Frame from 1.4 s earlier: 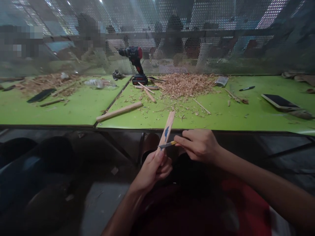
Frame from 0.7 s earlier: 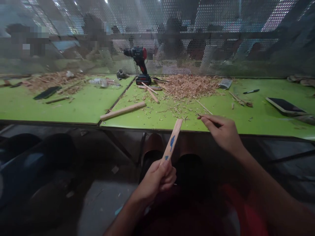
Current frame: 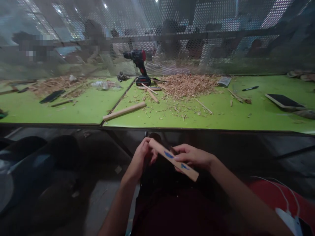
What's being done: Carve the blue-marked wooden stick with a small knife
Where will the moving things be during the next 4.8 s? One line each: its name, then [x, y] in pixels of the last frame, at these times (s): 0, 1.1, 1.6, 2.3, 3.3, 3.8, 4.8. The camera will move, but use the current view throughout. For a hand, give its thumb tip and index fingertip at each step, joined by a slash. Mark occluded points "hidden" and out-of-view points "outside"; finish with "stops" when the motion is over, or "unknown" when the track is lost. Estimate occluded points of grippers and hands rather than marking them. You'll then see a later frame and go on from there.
blue-marked wooden stick: [174, 160] [174, 149] [170, 143] [170, 142] [171, 142] [169, 143] [172, 143]
small yellow-handled knife: hidden [196, 130] [179, 142] [179, 141] [182, 141] stops
left hand: [148, 141]/[155, 145] [176, 152]/[181, 154] [177, 144]/[176, 148] [182, 143]/[178, 146] [180, 142]/[176, 147] [179, 141]/[174, 150] [182, 142]/[178, 148]
right hand: [171, 160]/[172, 161] [196, 133]/[190, 130] [185, 147]/[179, 139] [186, 145]/[182, 139] [187, 144]/[184, 138] [186, 145]/[184, 139] [190, 144]/[187, 138]

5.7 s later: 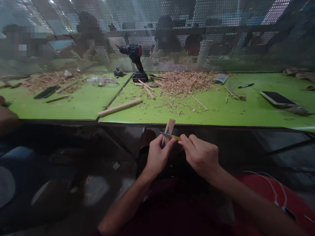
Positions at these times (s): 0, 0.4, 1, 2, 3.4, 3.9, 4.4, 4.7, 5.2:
blue-marked wooden stick: [166, 139] [167, 139] [168, 140] [167, 141] [155, 152] [154, 154] [149, 160] [145, 162] [142, 161]
small yellow-handled knife: [177, 138] [177, 138] [178, 138] [178, 138] [197, 141] [206, 147] [220, 154] [216, 156] [202, 159]
left hand: [175, 138]/[171, 145] [175, 139]/[171, 145] [176, 138]/[171, 146] [177, 138]/[173, 145] [147, 144]/[157, 149] [138, 157]/[155, 157] [154, 160]/[153, 162] stops
right hand: [180, 141]/[181, 136] [182, 140]/[181, 135] [182, 141]/[182, 135] [182, 140]/[182, 136] [197, 139]/[192, 146] [203, 151]/[200, 152] [206, 151]/[204, 156] [201, 153]/[199, 158] [194, 157]/[193, 160]

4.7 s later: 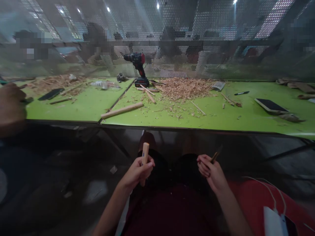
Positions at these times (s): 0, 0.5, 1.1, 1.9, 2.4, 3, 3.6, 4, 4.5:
blue-marked wooden stick: [144, 164] [142, 163] [141, 160] [137, 159] [134, 152] [138, 152] [137, 151] [141, 151] [159, 153]
small yellow-handled knife: [214, 159] [200, 162] [196, 162] [193, 161] [192, 159] [190, 160] [189, 159] [189, 160] [185, 150]
left hand: [153, 162]/[152, 165] [152, 162]/[151, 164] [149, 160]/[149, 163] [139, 157]/[140, 162] [121, 152]/[135, 154] [127, 152]/[138, 154] [133, 149]/[138, 151] [141, 144]/[143, 149] [168, 150]/[168, 149]
right hand: [199, 156]/[197, 161] [193, 161]/[192, 163] [189, 161]/[188, 164] [187, 162]/[186, 164] [185, 161]/[185, 162] [183, 162]/[183, 163] [183, 162]/[183, 163] [183, 162]/[183, 164] [184, 152]/[180, 149]

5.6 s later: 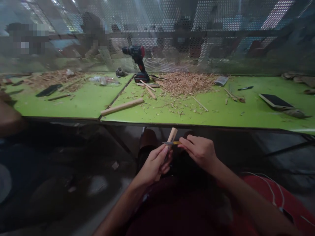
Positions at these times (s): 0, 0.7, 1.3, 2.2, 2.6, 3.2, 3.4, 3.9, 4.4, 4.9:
blue-marked wooden stick: [166, 152] [167, 156] [166, 157] [164, 153] [162, 162] [162, 158] [162, 161] [163, 159] [163, 166] [165, 161]
small yellow-handled knife: [178, 143] [210, 110] [177, 146] [181, 134] [206, 110] [174, 150] [177, 146] [180, 141] [212, 119] [178, 150]
left hand: [170, 148]/[172, 154] [170, 154]/[176, 153] [167, 152]/[174, 154] [168, 147]/[173, 147] [163, 156]/[170, 154] [162, 154]/[169, 159] [164, 154]/[169, 157] [165, 153]/[171, 152] [164, 159]/[172, 159] [166, 155]/[171, 159]
right hand: [179, 145]/[179, 141] [211, 110]/[207, 109] [181, 148]/[180, 145] [185, 136]/[185, 131] [204, 115]/[201, 115] [179, 152]/[178, 149] [180, 148]/[179, 145] [184, 144]/[180, 140] [216, 122]/[209, 123] [181, 153]/[180, 150]

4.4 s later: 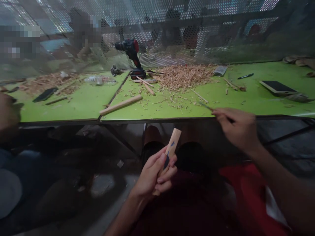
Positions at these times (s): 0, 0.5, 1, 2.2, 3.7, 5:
blue-marked wooden stick: [167, 160] [168, 155] [167, 155] [171, 158] [170, 163] [164, 171]
small yellow-handled knife: [213, 110] [180, 143] [186, 133] [188, 136] [192, 138] [205, 122]
left hand: [167, 154]/[175, 152] [168, 149]/[174, 153] [169, 154]/[176, 151] [174, 155]/[180, 148] [171, 163]/[177, 152] [162, 169]/[172, 166]
right hand: [218, 112]/[211, 114] [184, 146]/[183, 144] [193, 130]/[192, 129] [191, 138]/[191, 135] [197, 141]/[193, 138] [211, 123]/[205, 119]

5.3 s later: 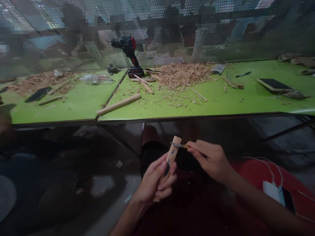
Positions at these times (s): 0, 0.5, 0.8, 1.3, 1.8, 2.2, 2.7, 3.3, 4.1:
blue-marked wooden stick: [168, 167] [158, 154] [167, 168] [174, 150] [169, 141] [168, 135] [149, 114] [166, 123] [161, 121]
small yellow-handled knife: [187, 147] [179, 150] [176, 143] [179, 127] [177, 148] [176, 137] [159, 111] [183, 73] [169, 119]
left hand: [167, 161]/[175, 156] [165, 156]/[157, 150] [177, 168]/[173, 173] [178, 163]/[180, 158] [176, 151]/[172, 156] [177, 141]/[173, 148] [161, 120]/[158, 129] [174, 133]/[175, 138] [172, 127]/[167, 135]
right hand: [190, 150]/[184, 146] [177, 150]/[175, 159] [174, 140]/[171, 151] [173, 129]/[175, 135] [181, 146]/[181, 149] [175, 127]/[180, 132] [156, 98]/[163, 104] [182, 65]/[183, 71] [169, 106]/[173, 113]

